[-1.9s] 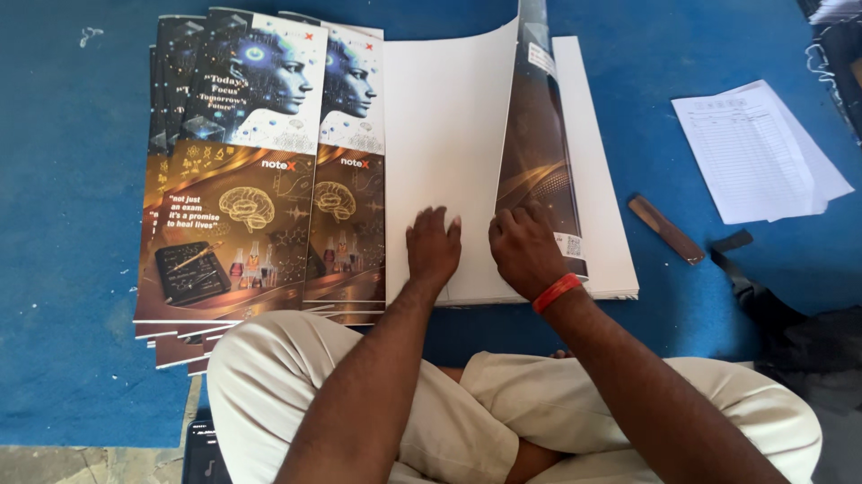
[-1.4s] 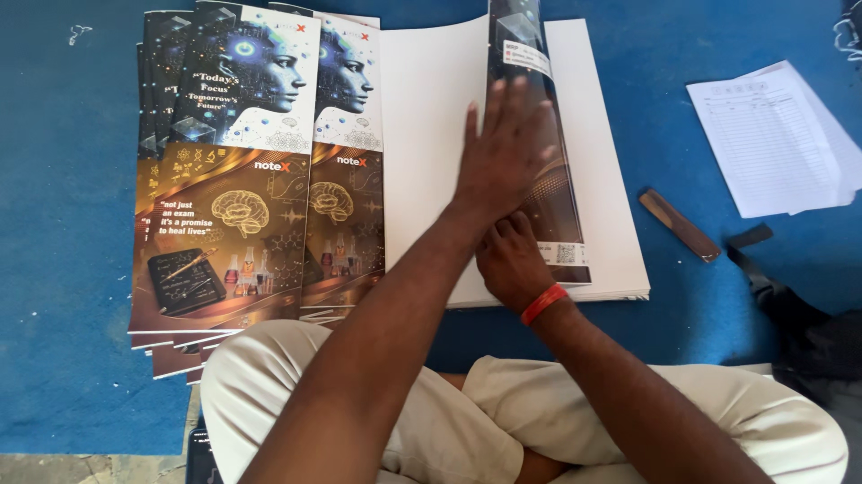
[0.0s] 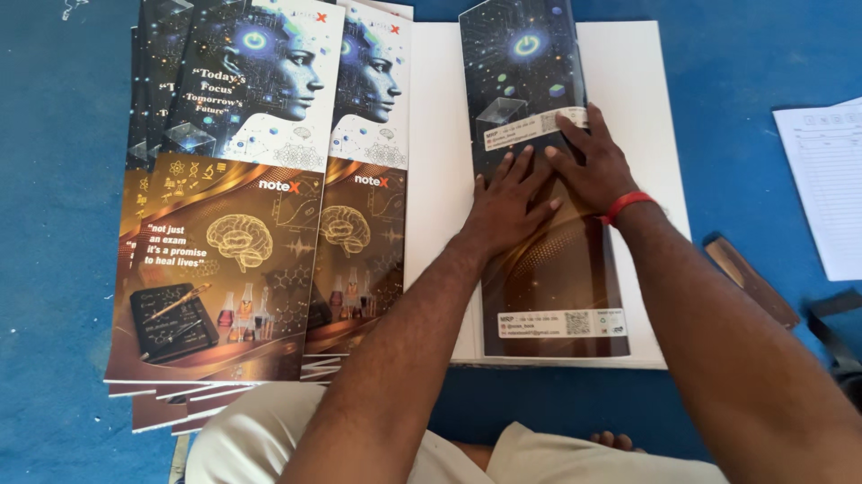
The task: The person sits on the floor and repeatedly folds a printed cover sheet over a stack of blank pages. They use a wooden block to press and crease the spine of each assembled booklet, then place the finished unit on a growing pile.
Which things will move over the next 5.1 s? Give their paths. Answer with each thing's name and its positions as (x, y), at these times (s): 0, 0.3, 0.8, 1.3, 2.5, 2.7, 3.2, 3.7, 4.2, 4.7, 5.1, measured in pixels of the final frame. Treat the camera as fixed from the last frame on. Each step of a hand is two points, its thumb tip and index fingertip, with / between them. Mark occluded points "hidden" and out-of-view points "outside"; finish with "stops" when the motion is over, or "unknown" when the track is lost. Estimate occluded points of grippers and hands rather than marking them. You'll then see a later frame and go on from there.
brown wooden block: (750, 281) (750, 281) (750, 281) (750, 281) (750, 281) (750, 279) (749, 275) (709, 209) (593, 151) (596, 167) (616, 185)
left hand: (559, 204)/(550, 160) (512, 185)/(507, 175) (473, 173)/(475, 177) (474, 174)/(470, 180) (503, 208)/(502, 172) (502, 208)/(502, 173) (501, 212)/(499, 174) (501, 214)/(506, 173) (501, 215)/(515, 175) stops
right hand: (549, 156)/(562, 115) (532, 189)/(558, 123) (522, 197)/(546, 133) (520, 197)/(544, 133) (598, 194)/(609, 161) (652, 220)/(658, 191) (741, 290)/(762, 260) (714, 207)/(708, 202) (579, 168)/(570, 146) (588, 176)/(577, 159) (589, 198)/(598, 184)

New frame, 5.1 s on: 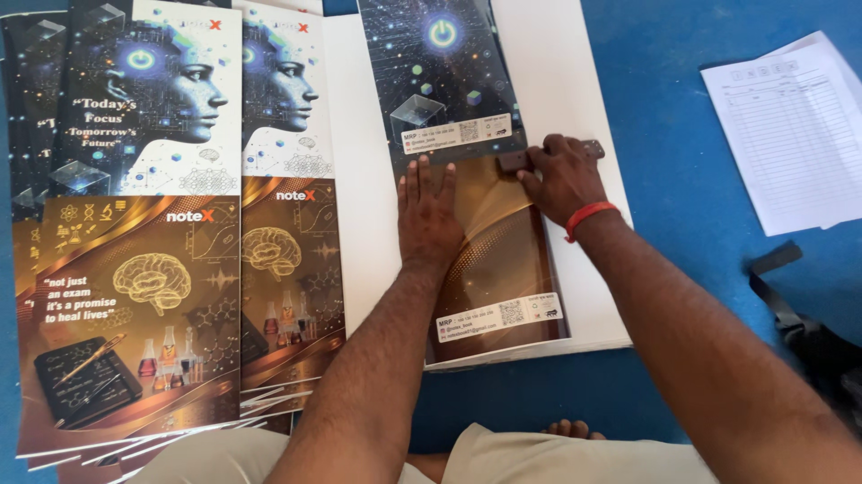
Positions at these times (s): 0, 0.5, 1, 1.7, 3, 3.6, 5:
booklet with glossy printed cover: (466, 164) (467, 160) (471, 163) (471, 166) (468, 170) (468, 171) (433, 207)
brown wooden block: (550, 157) (563, 178) (574, 204) (584, 238) (598, 323) (587, 364) (555, 305)
left hand: (441, 206)/(447, 163) (440, 207)/(448, 163) (442, 207)/(452, 164) (447, 206)/(453, 165) (446, 205)/(449, 167) (442, 214)/(452, 171) (403, 262)/(417, 212)
right hand: (523, 175)/(531, 159) (525, 197)/(542, 176) (534, 221)/(549, 201) (542, 252)/(559, 235) (554, 333)/(569, 314) (586, 359)/(569, 347) (559, 353)/(550, 345)

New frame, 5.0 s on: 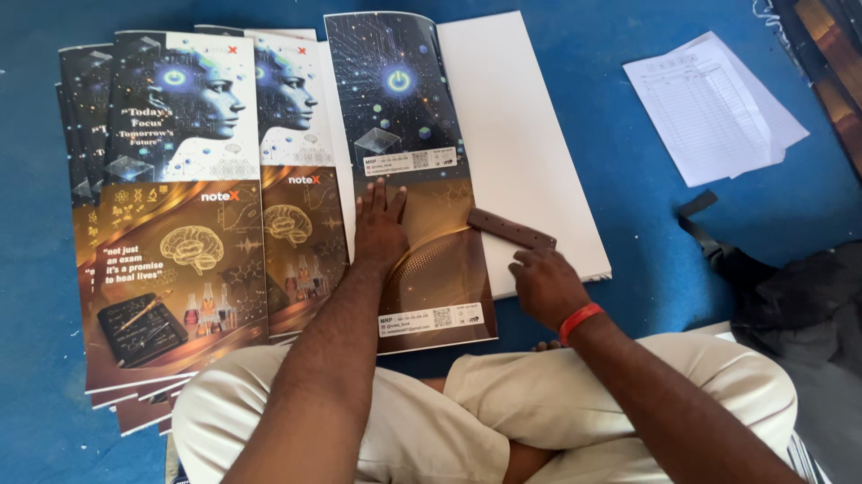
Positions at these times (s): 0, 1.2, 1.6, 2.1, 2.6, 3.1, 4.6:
brown wooden block: (512, 230) (500, 215) (491, 182) (483, 158) (477, 140) (475, 127) (467, 76)
right hand: (524, 279)/(518, 276) (472, 262)/(478, 221) (465, 231)/(471, 185) (469, 196)/(462, 164) (470, 172)/(458, 145) (467, 155)/(455, 131) (462, 105)/(446, 75)

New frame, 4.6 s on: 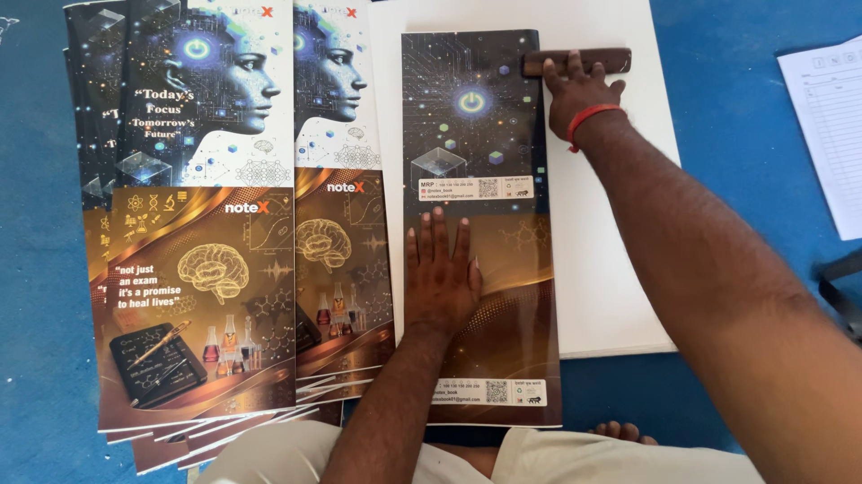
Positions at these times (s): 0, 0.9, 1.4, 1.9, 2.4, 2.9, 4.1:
booklet with glossy printed cover: (477, 221) (478, 219) (479, 219) (474, 227) (499, 245) (569, 244) (535, 184)
brown wooden block: (576, 63) (640, 60) (752, 175) (765, 230) stops
left hand: (473, 261)/(460, 217) (473, 258)/(461, 213) (476, 255)/(465, 211) (485, 283)/(472, 238) (574, 310)/(536, 273) (527, 260)/(532, 217) (434, 235)/(453, 244)
right hand: (563, 101)/(546, 58) (626, 86)/(631, 41) (734, 199)/(760, 172) (617, 293)/(619, 267) (559, 327)/(564, 296) (590, 335)/(607, 287) (605, 308)/(625, 262)

